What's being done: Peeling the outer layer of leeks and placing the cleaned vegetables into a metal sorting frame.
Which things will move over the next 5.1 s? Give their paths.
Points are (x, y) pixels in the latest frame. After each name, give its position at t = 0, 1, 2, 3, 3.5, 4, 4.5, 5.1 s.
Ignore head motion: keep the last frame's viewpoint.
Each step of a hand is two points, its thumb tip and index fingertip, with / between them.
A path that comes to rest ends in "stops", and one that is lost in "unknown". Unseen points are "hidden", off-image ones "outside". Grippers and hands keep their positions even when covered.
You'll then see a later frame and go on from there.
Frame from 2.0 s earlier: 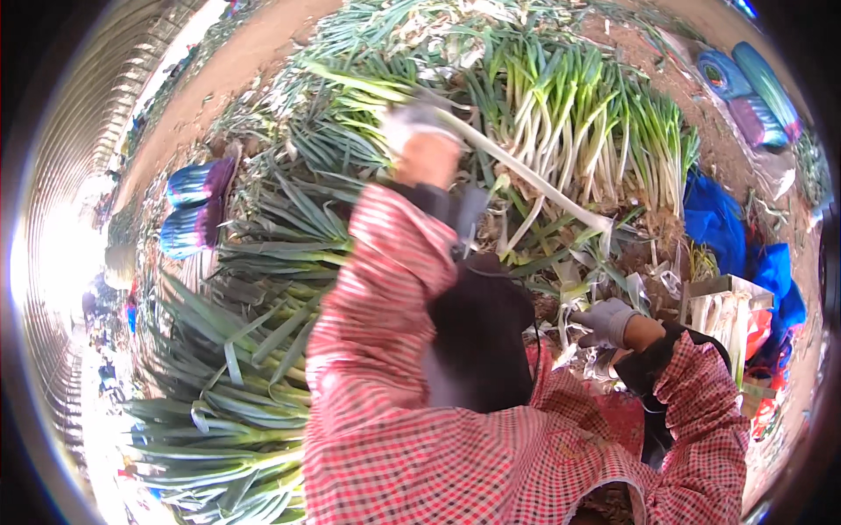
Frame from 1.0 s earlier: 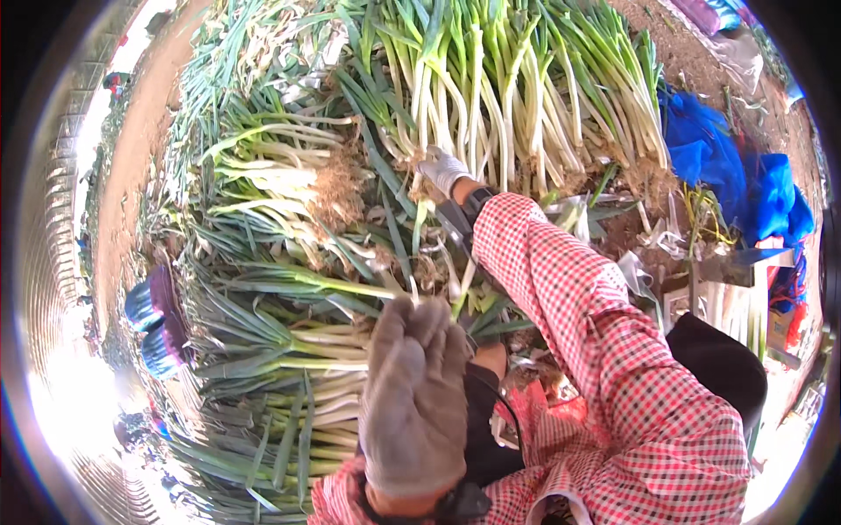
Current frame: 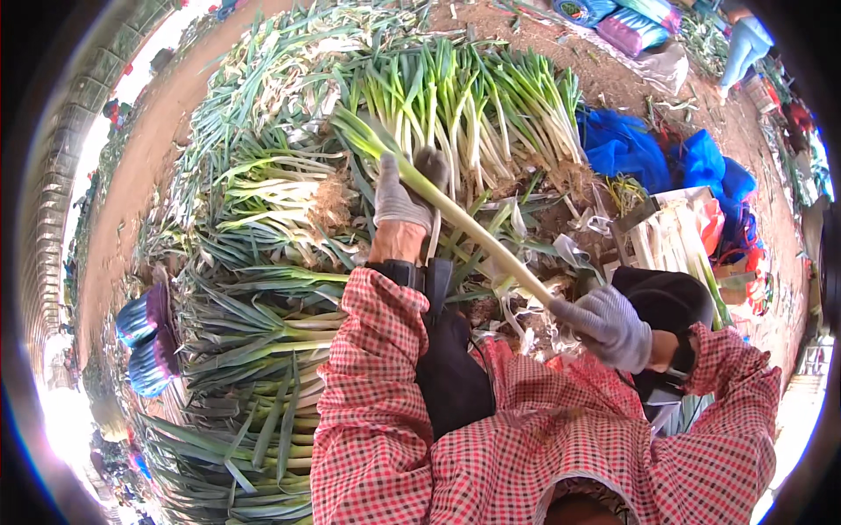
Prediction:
leek with curved white stalk: (457, 217) (461, 208) (391, 242) (410, 177) (428, 238) (416, 227) (395, 242) (404, 189)
left hand: (379, 159)/(413, 158) (422, 145)/(441, 138) (231, 226)/(245, 235) (380, 168)/(380, 148) (271, 177)/(288, 173) (256, 202)/(275, 209) (261, 229)/(273, 234) (262, 218)/(275, 226)
right hand: (574, 324)/(549, 307) (454, 212)/(462, 203) (629, 252)/(629, 248) (501, 239)/(509, 237) (575, 238)/(578, 234) (548, 293)/(543, 227) (588, 357)/(599, 346) (488, 221)/(501, 179)

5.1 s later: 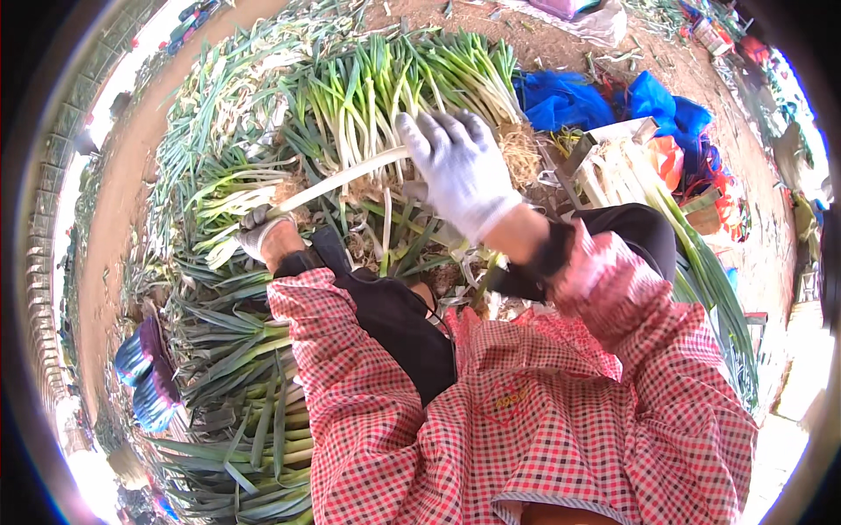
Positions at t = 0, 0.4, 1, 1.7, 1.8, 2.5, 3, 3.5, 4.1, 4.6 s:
leek with curved white stalk: (344, 176) (342, 195) (359, 199) (352, 222) (354, 222) (312, 182) (416, 121) (567, 163) (657, 207) (650, 218)
left hand: (223, 226)/(235, 230) (203, 231)/(213, 235) (195, 235)/(200, 226) (195, 235)/(195, 227) (196, 234)/(195, 225) (238, 225)/(246, 215) (365, 138)/(373, 127) (387, 182)/(382, 171) (576, 152)/(576, 141) (599, 176)/(601, 169)
right hand: (408, 180)/(410, 139) (441, 195)/(431, 173) (476, 154)/(471, 162) (449, 229)/(440, 237) (456, 218)/(444, 233) (523, 309)/(509, 288) (466, 69)/(446, 71) (775, 117)/(767, 100) (660, 239)/(659, 227) (654, 252)/(650, 237)

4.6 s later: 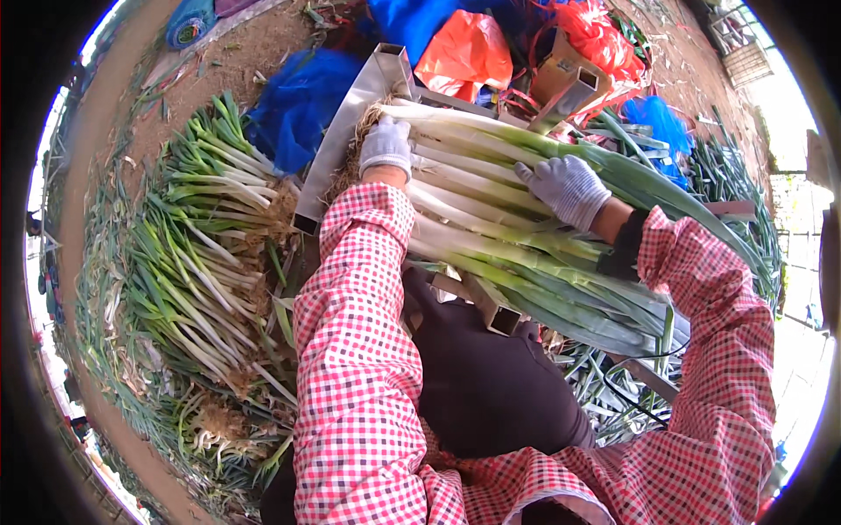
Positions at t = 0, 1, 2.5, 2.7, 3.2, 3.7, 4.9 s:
bunch of three leeks: hidden (190, 334) (278, 411) (237, 467) (206, 451) (198, 459) (213, 459)
left hand: (405, 142)/(403, 129) (227, 365)/(221, 369) (211, 426)/(229, 394) (187, 484)/(164, 444) (174, 441)/(161, 444) (167, 473)/(161, 473) (188, 453)/(179, 453)
right hand: (539, 187)/(521, 169) (609, 162)/(580, 143) (317, 441)/(285, 403) (302, 473)/(267, 447) (237, 425)/(216, 425) (216, 344)/(228, 337) (212, 476)/(213, 441)

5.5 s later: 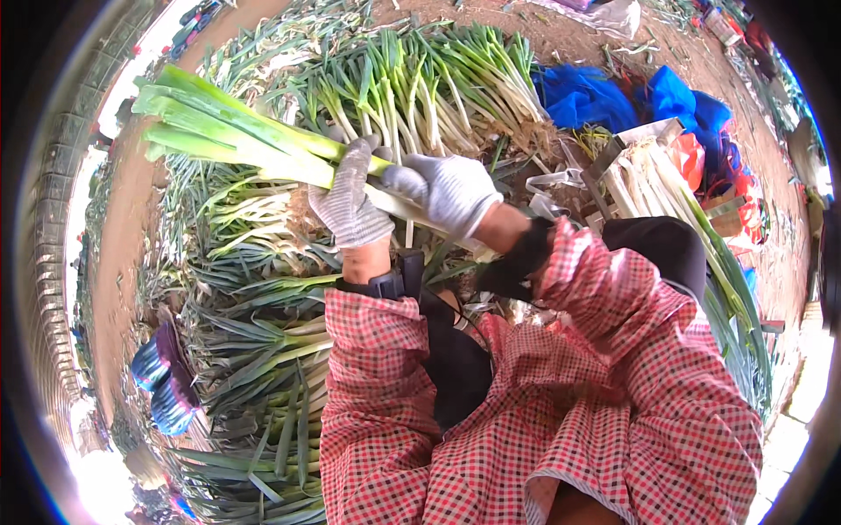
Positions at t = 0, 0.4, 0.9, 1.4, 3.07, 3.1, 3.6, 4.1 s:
bunch of three leeks: (361, 177) (302, 195) (373, 171) (368, 162) (388, 153) (391, 150) (384, 145) (381, 163)
left hand: (356, 147)/(331, 139) (244, 198)/(248, 206) (290, 198)/(301, 194) (273, 179)/(283, 179) (282, 157)/(294, 146) (284, 154)/(296, 145) (264, 181)/(284, 172) (264, 178)/(280, 171)
right hand: (389, 188)/(409, 184) (570, 194)/(575, 189) (392, 169)/(388, 162) (456, 168)/(462, 126) (472, 168)/(466, 155) (476, 159)/(471, 148) (596, 99)/(585, 105) (577, 155)/(570, 146)

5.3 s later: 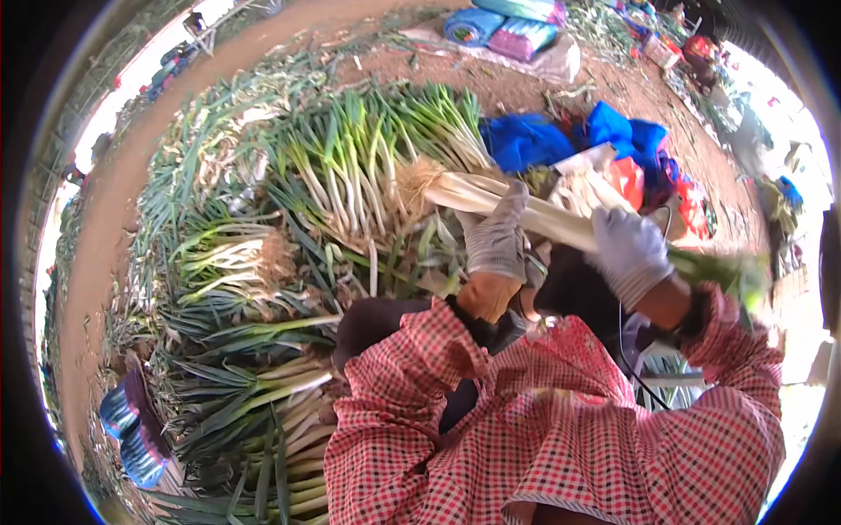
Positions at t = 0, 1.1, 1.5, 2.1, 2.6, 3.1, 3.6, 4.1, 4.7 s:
bunch of three leeks: (565, 226) (562, 260) (670, 210) (631, 261) (632, 256) (619, 246) (629, 251) (627, 249) (630, 272)
left hand: (500, 188)/(473, 176) (454, 114)/(450, 129) outside/(592, 11) (581, 199)/(576, 207) (577, 190)/(564, 191) (565, 183)/(553, 184) (581, 204)/(578, 180) (573, 189)/(574, 183) (578, 190)/(578, 185)
right hand: (587, 244)/(596, 220) (598, 370)/(620, 300) (653, 332)/(686, 283) (685, 316)/(679, 277) (659, 302)/(661, 262) (647, 280)/(648, 252) (646, 283)/(647, 262) (648, 279)/(648, 257) (723, 424)/(734, 416)

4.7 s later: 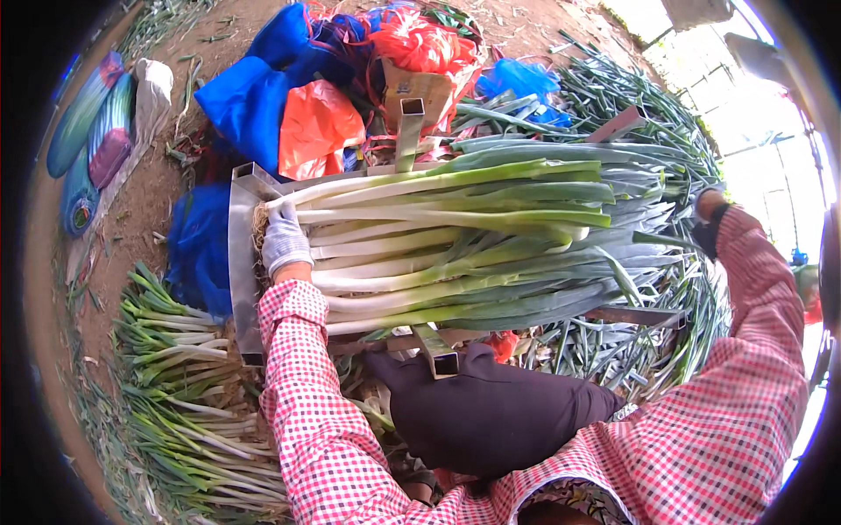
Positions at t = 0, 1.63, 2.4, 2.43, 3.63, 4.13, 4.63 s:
bunch of three leeks: (434, 199) (361, 232) stops
bunch of two leeks: hidden (224, 458) (227, 479) (232, 496) outside outside outside
left hand: (289, 215)/(282, 206) (259, 459)/(251, 466) (250, 490)/(249, 478) (253, 508)/(248, 491) outside outside outside
right hand: (679, 216)/(679, 190) (479, 131)/(446, 130) (358, 409)/(317, 425) (347, 431)/(307, 449) outside outside outside/(391, 518)

